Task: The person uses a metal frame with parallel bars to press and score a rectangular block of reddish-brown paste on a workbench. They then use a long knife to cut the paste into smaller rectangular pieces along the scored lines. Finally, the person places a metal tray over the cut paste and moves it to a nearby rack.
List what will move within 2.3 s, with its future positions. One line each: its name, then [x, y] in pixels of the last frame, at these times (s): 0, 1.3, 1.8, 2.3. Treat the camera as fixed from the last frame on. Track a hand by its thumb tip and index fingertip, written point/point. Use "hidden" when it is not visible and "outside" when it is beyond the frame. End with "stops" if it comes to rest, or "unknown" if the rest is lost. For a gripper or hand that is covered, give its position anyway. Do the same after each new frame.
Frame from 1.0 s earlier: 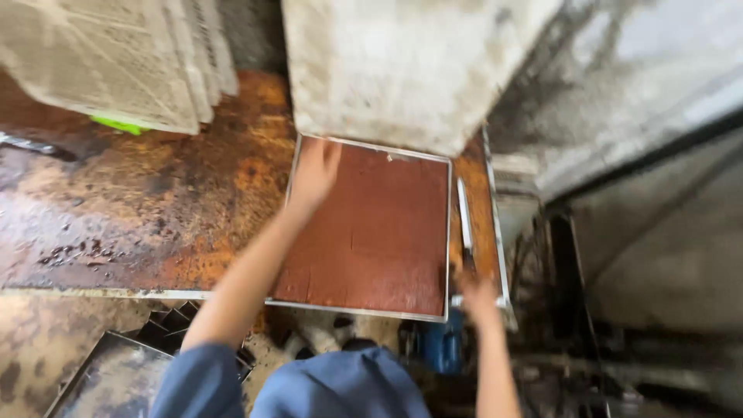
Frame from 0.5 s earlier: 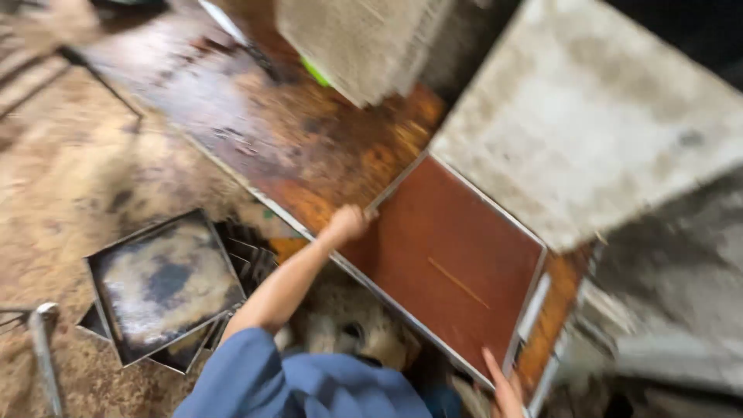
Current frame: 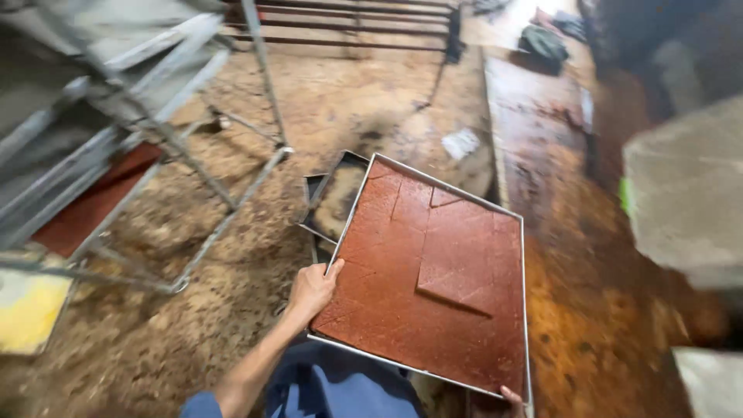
square metal tray of reddish-brown paste: [430, 276] outside outside hidden
left hand: [339, 262]/[328, 285] outside outside unknown
right hand: [519, 397]/[515, 379] [145, 207]/[133, 198] unknown

